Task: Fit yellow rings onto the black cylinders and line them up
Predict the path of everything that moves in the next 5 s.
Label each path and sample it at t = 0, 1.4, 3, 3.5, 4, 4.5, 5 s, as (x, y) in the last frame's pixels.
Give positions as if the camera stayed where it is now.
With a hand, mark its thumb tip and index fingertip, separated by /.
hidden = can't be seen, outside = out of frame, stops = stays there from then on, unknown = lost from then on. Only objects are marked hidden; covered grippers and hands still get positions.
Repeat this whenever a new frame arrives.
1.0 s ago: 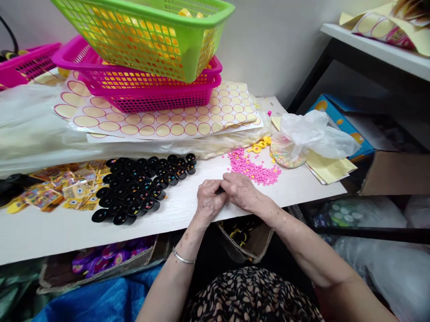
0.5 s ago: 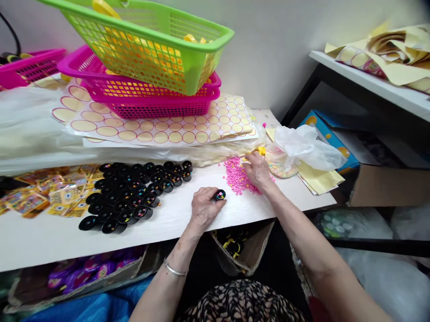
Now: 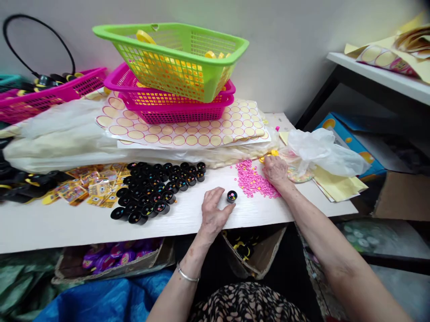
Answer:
black cylinder: (232, 196) (232, 196) hidden hidden (238, 209) (268, 270) (299, 312)
yellow ring cap: hidden (233, 194) (234, 197) (239, 190) (238, 198) (261, 246) (282, 278)
left hand: (232, 204)/(227, 191) (228, 191)/(228, 193) unknown
right hand: (268, 164)/(266, 162) (230, 200)/(231, 194) (232, 189)/(233, 192) (228, 196)/(233, 192) (231, 202)/(235, 198) (278, 254)/(261, 229) (286, 301)/(274, 260)

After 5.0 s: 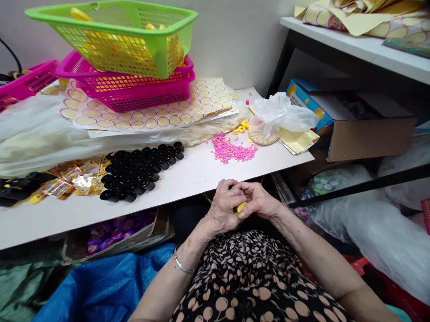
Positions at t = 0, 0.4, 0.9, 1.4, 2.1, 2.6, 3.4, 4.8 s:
yellow ring cap: (241, 207) (237, 208) (238, 207) (234, 203) hidden hidden hidden hidden
left hand: (249, 210)/(247, 210) (244, 212)/(244, 210) (246, 212)/(245, 209) (214, 200)/(219, 189) (179, 153)/(177, 153) (205, 164)/(202, 157) (213, 172)/(210, 164) (210, 170)/(211, 166)
right hand: (241, 217)/(234, 197) (238, 216)/(229, 196) (235, 217)/(230, 192) (229, 209)/(226, 199) (233, 190)/(231, 190) (214, 152)/(215, 154) (219, 169)/(219, 172) (209, 165)/(206, 169)

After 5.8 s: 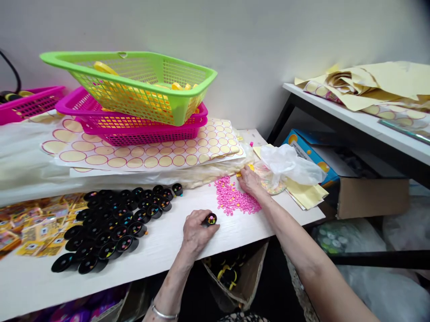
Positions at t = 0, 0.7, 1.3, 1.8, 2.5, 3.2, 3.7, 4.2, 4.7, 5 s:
black cylinder: (211, 219) (211, 219) (211, 219) (212, 222) (212, 222) hidden hidden hidden (210, 229) (222, 256)
yellow ring cap: hidden hidden hidden (238, 201) (220, 236) (213, 220) (213, 220) (213, 220) (213, 223) (230, 255)
left hand: (216, 225)/(213, 215) (216, 225)/(213, 215) (216, 225)/(214, 215) (215, 227)/(208, 220) (214, 237)/(217, 238) (210, 217)/(211, 221) (212, 216)/(212, 220) (212, 213)/(211, 221) (223, 231)/(219, 221) (238, 271)/(233, 248)
right hand: (241, 177)/(239, 174) (239, 182)/(239, 178) (247, 181)/(242, 180) (241, 203)/(236, 204) (218, 244)/(215, 235) (211, 226)/(212, 223) (215, 214)/(212, 218) (213, 212)/(212, 218) (216, 221)/(219, 223) (235, 242)/(232, 247)

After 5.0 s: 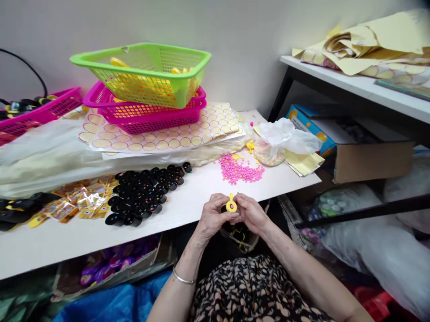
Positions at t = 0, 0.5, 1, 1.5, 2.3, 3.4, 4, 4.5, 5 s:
black cylinder: (225, 207) (245, 234) (248, 243) (248, 240) (235, 238) hidden hidden hidden hidden
yellow ring cap: (231, 206) (253, 235) (256, 244) (257, 240) (243, 234) hidden hidden hidden hidden
black cylinder: (187, 167) (187, 167) (187, 167) (187, 167) (187, 167) (217, 181) (223, 188) (222, 188) (227, 190)
left hand: (237, 215)/(234, 202) (260, 251)/(263, 233) (257, 251)/(267, 244) (264, 258)/(263, 238) (246, 245)/(248, 233) (219, 181)/(216, 177) (227, 191)/(224, 184) (224, 191)/(224, 185) (228, 196)/(232, 185)
right hand: (235, 196)/(233, 201) (259, 247)/(246, 229) (260, 260)/(242, 233) (262, 258)/(245, 233) (243, 248)/(232, 228) (257, 180)/(256, 181) (244, 187)/(242, 191) (238, 185)/(237, 188) (236, 170)/(226, 180)

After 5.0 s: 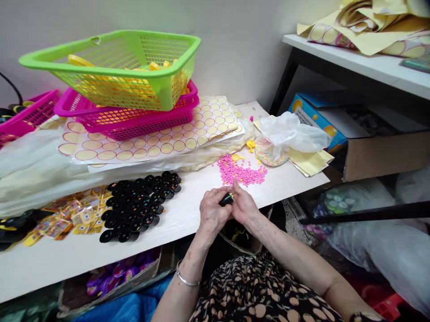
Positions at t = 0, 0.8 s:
black cylinder: (227, 199) (210, 203)
left hand: (228, 206)/(233, 194) (219, 207)/(213, 201)
right hand: (236, 177)/(226, 189) (226, 199)/(229, 191)

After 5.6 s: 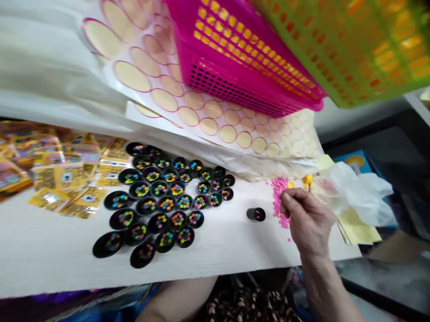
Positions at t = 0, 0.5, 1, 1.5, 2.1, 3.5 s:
black cylinder: (256, 215) (256, 215) (260, 219) (259, 244) (248, 231) (245, 222)
right hand: (287, 197)/(285, 197) (276, 242)/(272, 237) (267, 228)/(267, 215) (280, 267)/(276, 248) (279, 214)/(270, 226) (272, 203)/(266, 202)

